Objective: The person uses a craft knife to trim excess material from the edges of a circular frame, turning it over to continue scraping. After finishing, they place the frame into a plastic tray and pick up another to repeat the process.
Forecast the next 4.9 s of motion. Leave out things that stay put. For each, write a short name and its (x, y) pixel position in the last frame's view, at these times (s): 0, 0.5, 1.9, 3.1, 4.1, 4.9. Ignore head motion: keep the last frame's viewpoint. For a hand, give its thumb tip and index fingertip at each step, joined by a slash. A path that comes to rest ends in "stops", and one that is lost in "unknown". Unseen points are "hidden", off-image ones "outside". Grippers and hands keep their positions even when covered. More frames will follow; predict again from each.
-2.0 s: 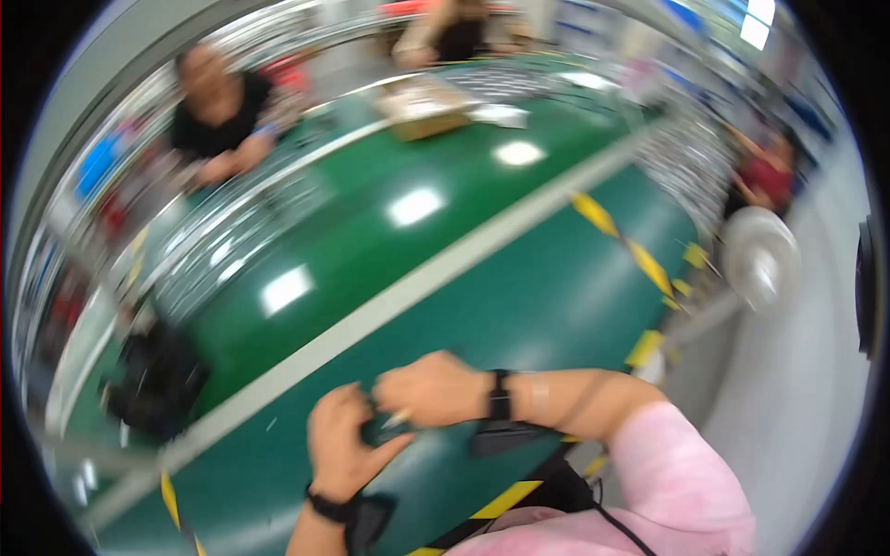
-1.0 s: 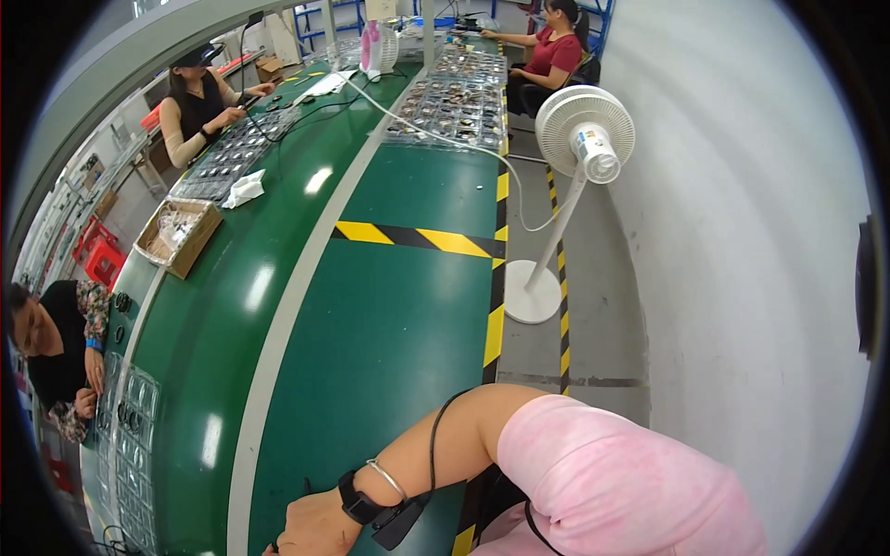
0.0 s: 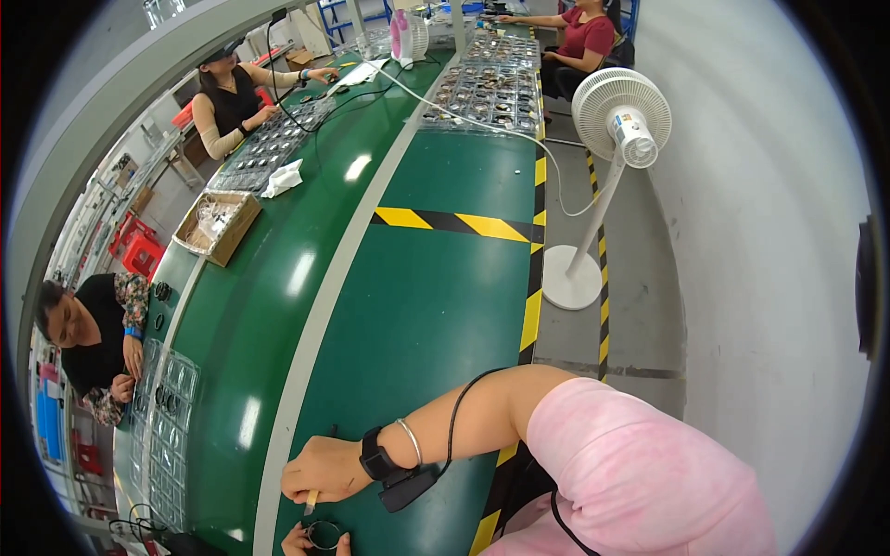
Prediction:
black circular frame: (324, 535) (323, 535) (326, 531) (338, 523) stops
craft knife with yellowish handle: (313, 496) (309, 495) (304, 458) (312, 478) (335, 491) (343, 494)
left hand: (345, 535)/(313, 539) (345, 533)/(313, 539) (349, 531)/(317, 534) (359, 531)/(312, 527) stops
right hand: (302, 502)/(301, 494) (298, 505)/(304, 493) (291, 455)/(301, 443) (315, 482)/(302, 483) (337, 500)/(322, 501) (337, 505)/(328, 504)

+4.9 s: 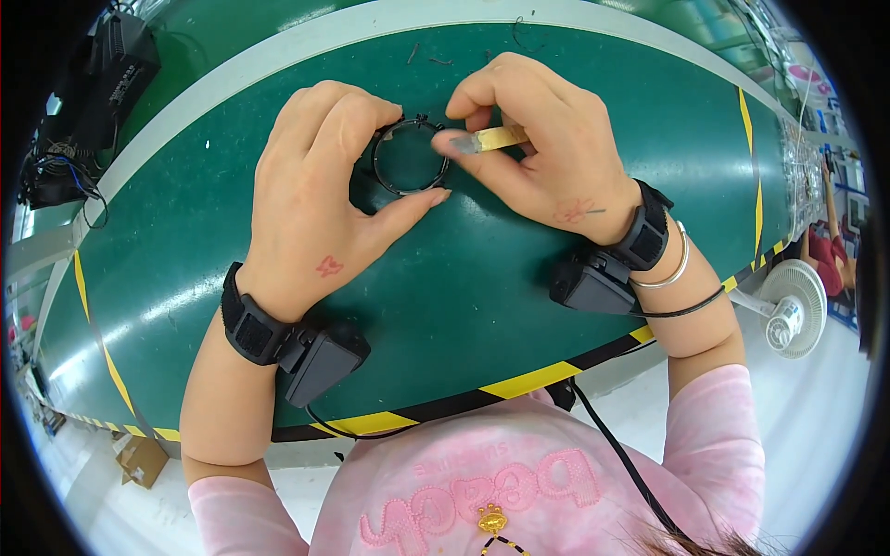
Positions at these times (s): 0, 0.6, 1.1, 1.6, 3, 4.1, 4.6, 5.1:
black circular frame: (410, 157) (403, 152) (408, 147) (415, 159) (426, 162) stops
craft knife with yellowish handle: (501, 138) (540, 101) (481, 117) (451, 180) (455, 167) stops
left hand: (413, 188)/(395, 115) (405, 177)/(387, 108) (403, 179)/(397, 104) (407, 194)/(406, 113) (416, 200)/(420, 124) (421, 200)/(421, 119) stops
right hand: (449, 133)/(462, 119) (484, 88)/(501, 86) (458, 130)/(463, 120) (441, 180)/(429, 172) (439, 175)/(424, 163) stops

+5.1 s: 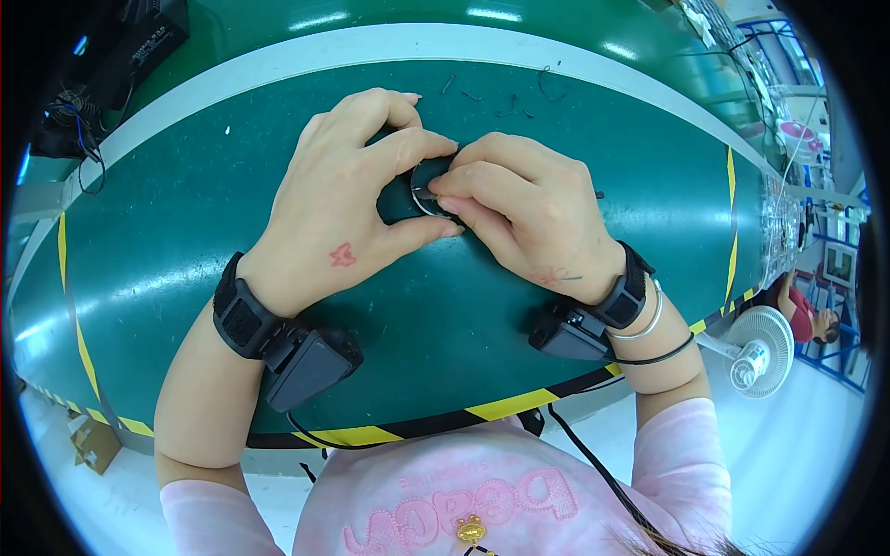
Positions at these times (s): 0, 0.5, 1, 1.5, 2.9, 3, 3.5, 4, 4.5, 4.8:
black circular frame: (442, 186) (442, 184) (440, 187) (439, 189) (438, 181) (435, 178) (430, 178) stops
craft knife with yellowish handle: (463, 200) (461, 198) (463, 200) (459, 201) (456, 197) (451, 189) (447, 192) (452, 197) (446, 186) (446, 186)
left hand: (430, 225)/(441, 150) (432, 225)/(440, 151) (430, 225)/(438, 152) (432, 222)/(436, 155) (428, 211)/(426, 144) (428, 210)/(425, 144) (423, 204)/(420, 141) (421, 205)/(419, 141) (410, 199)/(417, 138) (409, 195)/(415, 137)
right hand: (453, 201)/(444, 192) (451, 202)/(442, 193) (449, 202)/(443, 194) (449, 196)/(443, 188) (450, 198)/(439, 190) (448, 194)/(437, 185) (446, 193)/(435, 184) (446, 196)/(436, 189) (441, 186)/(429, 176) (441, 184)/(429, 174)

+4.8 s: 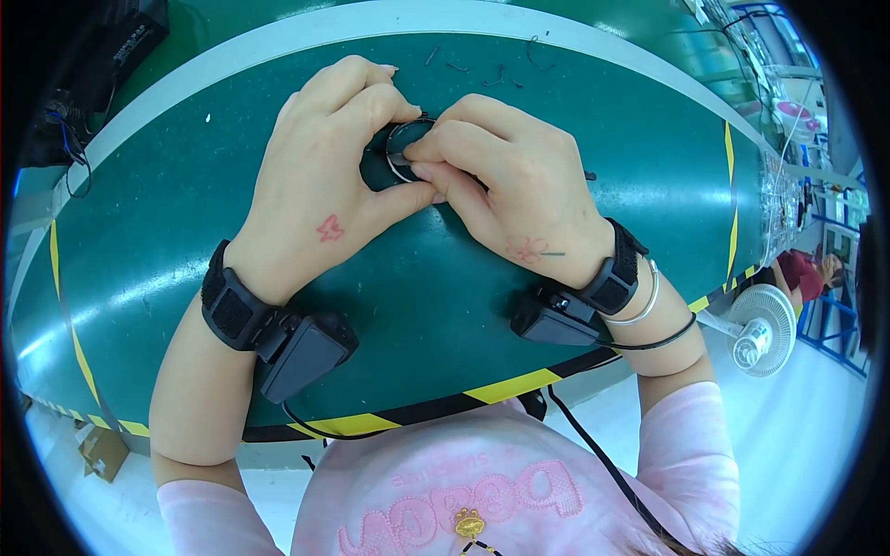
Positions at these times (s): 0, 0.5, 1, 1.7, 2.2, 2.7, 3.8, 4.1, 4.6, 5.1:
black circular frame: (419, 153) (424, 152) (428, 147) (432, 148) (430, 148) (433, 143) (433, 139) (431, 140) (427, 138) (424, 137)
craft knife with yellowish handle: (438, 165) (444, 169) (446, 157) (458, 164) (463, 160) (461, 151) (471, 157) (465, 162) (453, 156) (457, 154)
left hand: (400, 177)/(403, 117) (418, 177)/(408, 122) (420, 171)/(409, 119) (407, 167)/(410, 115) (405, 165)/(403, 118) (419, 171)/(408, 116) (416, 167)/(388, 116) (420, 171)/(392, 116) (413, 170)/(387, 117) (410, 170)/(384, 118)
right hand: (432, 163)/(419, 154) (436, 169)/(425, 159) (438, 157)/(429, 149) (443, 163)/(434, 154) (437, 160)/(430, 149) (442, 150)/(435, 140) (449, 151)/(444, 144) (450, 163)/(443, 152) (442, 152)/(435, 146) unknown

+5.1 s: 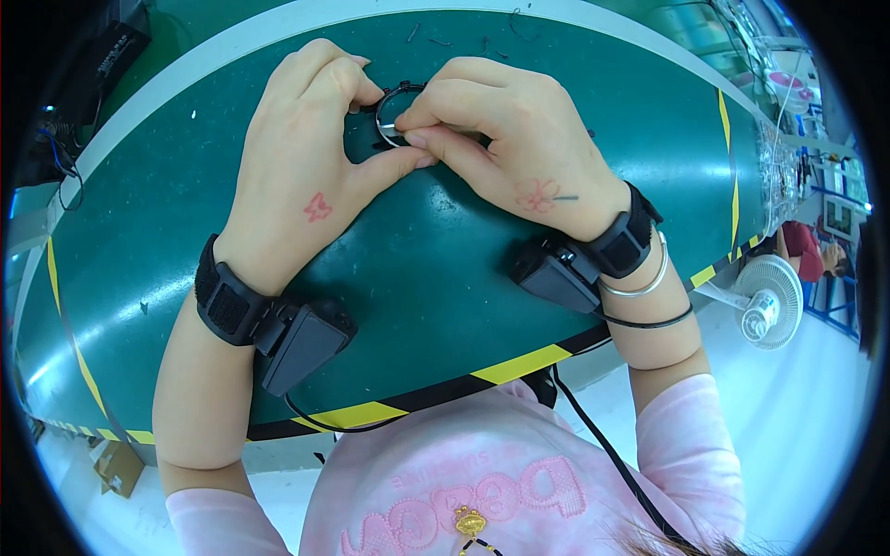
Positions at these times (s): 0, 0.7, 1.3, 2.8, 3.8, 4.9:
craft knife with yellowish handle: (440, 129) (446, 127) (459, 122) (450, 132) (443, 134) (454, 135)

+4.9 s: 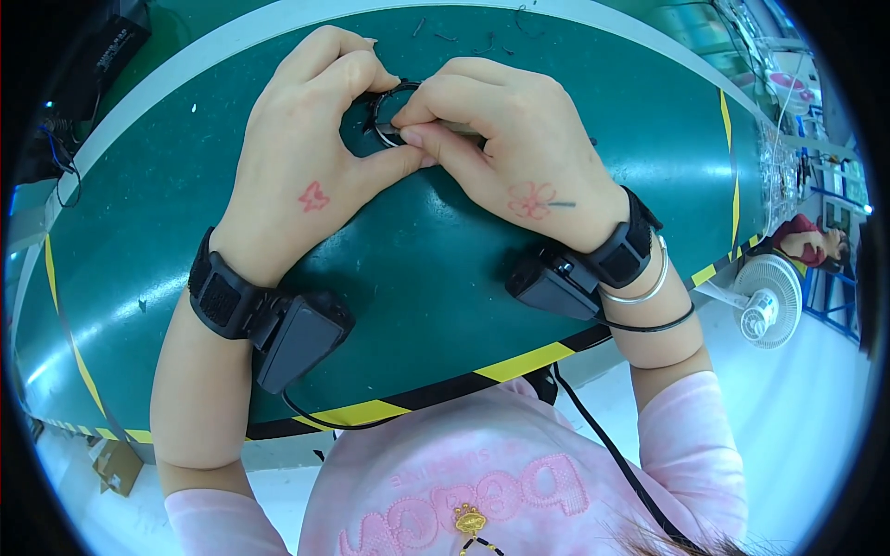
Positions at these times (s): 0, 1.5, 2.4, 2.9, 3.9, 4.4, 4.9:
black circular frame: (407, 117) (396, 114) (395, 111) (396, 112) (416, 110) (428, 109) (428, 114)
craft knife with yellowish handle: (441, 129) (423, 129) (431, 124) (429, 122) (450, 117) (463, 121) (467, 116)
left hand: (389, 140)/(381, 97) (381, 134)/(371, 93) (385, 135)/(373, 88) (386, 132)/(374, 90) (401, 127)/(391, 88) (422, 128)/(418, 76) (425, 130)/(415, 76)
right hand: (417, 129)/(411, 121) (406, 123)/(396, 117) (411, 125)/(399, 113) (409, 120)/(399, 110) (427, 113)/(424, 103) (425, 125)/(430, 105) (430, 117)/(438, 98)

